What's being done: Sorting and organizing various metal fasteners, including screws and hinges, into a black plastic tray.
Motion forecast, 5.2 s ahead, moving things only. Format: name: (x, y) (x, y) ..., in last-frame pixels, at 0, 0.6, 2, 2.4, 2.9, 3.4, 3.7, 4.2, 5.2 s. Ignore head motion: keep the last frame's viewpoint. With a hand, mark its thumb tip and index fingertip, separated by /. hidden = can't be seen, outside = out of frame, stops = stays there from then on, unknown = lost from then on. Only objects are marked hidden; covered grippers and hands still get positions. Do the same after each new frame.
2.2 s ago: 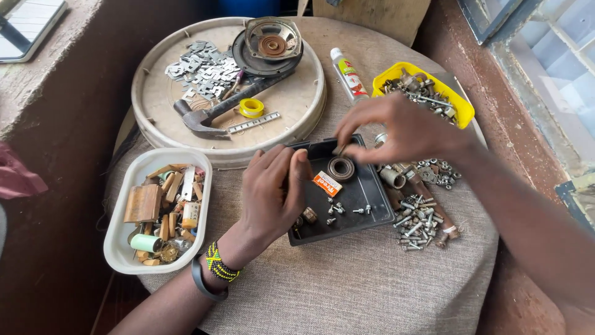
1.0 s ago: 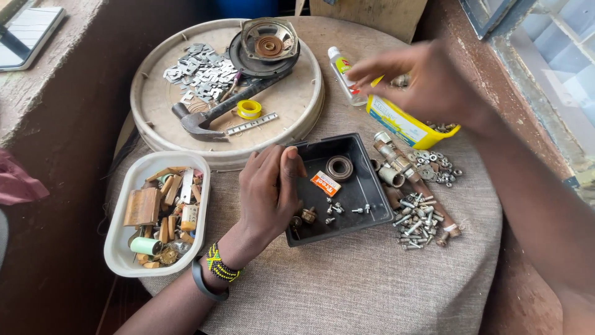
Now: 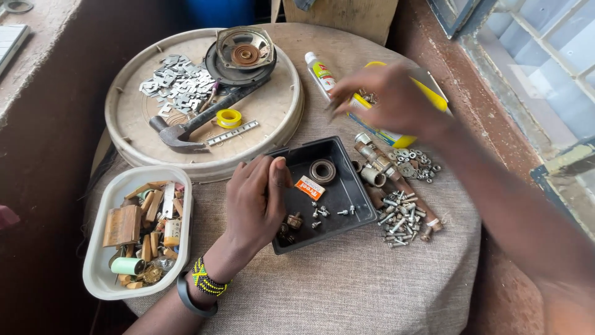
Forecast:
silver bolt: hidden hidden hidden hidden hidden hidden (377, 78) (323, 131) hidden
dark bolt with wide head: (332, 110) hidden (302, 196) (302, 196) (302, 196) (302, 196) (302, 196) (302, 196) hidden
left hand: (279, 164)/(286, 187) (285, 170)/(290, 193) (284, 169)/(290, 191) (287, 169)/(291, 194) (289, 168)/(286, 196) (287, 168)/(286, 195) (286, 168)/(287, 195) (293, 161)/(291, 162) (307, 177)/(301, 181)
right hand: (337, 111)/(331, 94) (422, 102)/(406, 96) (417, 107)/(414, 102) (402, 121)/(379, 107) (396, 108)/(378, 89) (365, 99)/(359, 91) (379, 80)/(373, 64) (331, 132)/(319, 118) (377, 104)/(363, 87)

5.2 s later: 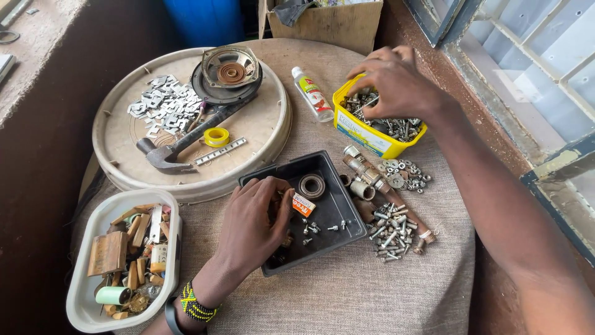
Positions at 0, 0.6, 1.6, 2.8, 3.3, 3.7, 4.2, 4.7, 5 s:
brass pipe fitting: (284, 240) (284, 240) (284, 240) (284, 240) (284, 240) (284, 240) (284, 240) (282, 215) (296, 199)
left hand: (292, 193)/(287, 198) (297, 201)/(294, 201) (297, 199)/(295, 199) (299, 203)/(296, 202) (297, 205)/(295, 204) (285, 191)/(287, 191) (233, 182)/(251, 169) (246, 185)/(259, 184) (243, 185)/(258, 182)
right hand: (363, 115)/(349, 98) (351, 115)/(346, 105) (373, 71)/(365, 68) (359, 112)/(344, 104) (374, 91)/(371, 92) (373, 83)/(363, 85) (305, 230)/(293, 218) (292, 218)/(278, 202) (303, 208)/(295, 196)

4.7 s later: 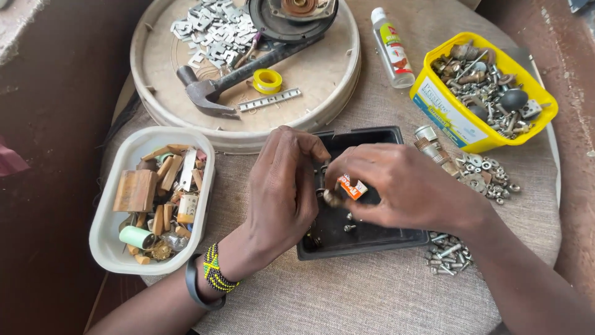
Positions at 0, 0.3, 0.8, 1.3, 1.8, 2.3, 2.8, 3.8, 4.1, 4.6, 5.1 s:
brass pipe fitting: (332, 198) (349, 179) (352, 179) stops
rusty bolt with nut: hidden hidden hidden (343, 147) (350, 161) (351, 159) (354, 158) (350, 164) (348, 166) (349, 152) (346, 155)
left hand: (300, 157)/(319, 160) (297, 155)/(318, 157) (306, 166)/(325, 159) (336, 160)/(333, 152) (339, 170)/(332, 176) (342, 175)/(340, 166) (345, 171)/(336, 161) (340, 171)/(329, 183) (333, 166)/(322, 186) (342, 168)/(339, 145) (345, 161)/(347, 146)
right hand: (342, 204)/(331, 182) (355, 191)/(348, 175) (365, 172)/(345, 161) (351, 153)/(347, 139) (347, 169)/(346, 150) (349, 169)/(349, 148) (352, 162)/(350, 147) (347, 164)/(343, 150) (344, 165)/(341, 153) (354, 155)/(356, 142) (355, 156)/(350, 140)

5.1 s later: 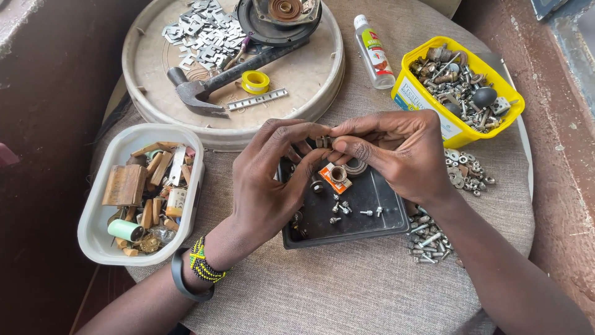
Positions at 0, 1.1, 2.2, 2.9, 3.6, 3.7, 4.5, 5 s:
rusty bolt with nut: (325, 142) (324, 139) (325, 136) (328, 139) (379, 150) (430, 185) hidden hidden
short bolt with nut and washer: hidden hidden (313, 164) (313, 164) (313, 164) (313, 164) (313, 164) (325, 154)
left hand: (324, 147)/(325, 132) (322, 145)/(327, 129) (336, 148)/(322, 121) (328, 142)/(325, 131) (322, 139)/(319, 123) (308, 137)/(322, 134) (270, 142)/(285, 146) (308, 146)/(313, 135)
right hand: (334, 145)/(330, 129) (333, 143)/(336, 130) (335, 135)/(336, 129) (332, 137)/(333, 133) (391, 155)/(390, 141) (441, 193)/(437, 180) (338, 208)/(326, 196) (329, 176)/(317, 163)

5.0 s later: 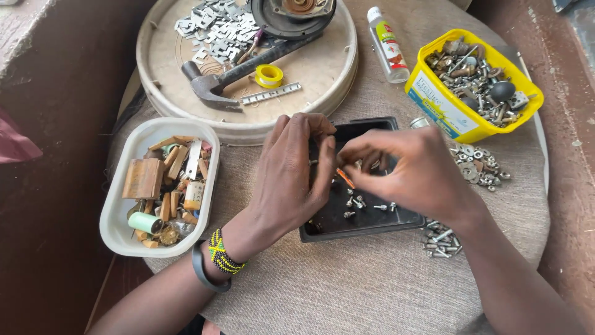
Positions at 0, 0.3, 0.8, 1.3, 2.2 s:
left hand: (328, 140)/(333, 129) (345, 150)/(342, 148) (340, 146)/(330, 166) (335, 140)/(323, 166) (332, 141)/(324, 166)
right hand: (347, 170)/(335, 157) (354, 146)/(356, 131) (348, 151)/(348, 142) (343, 152)/(344, 143) (341, 153)/(344, 140)

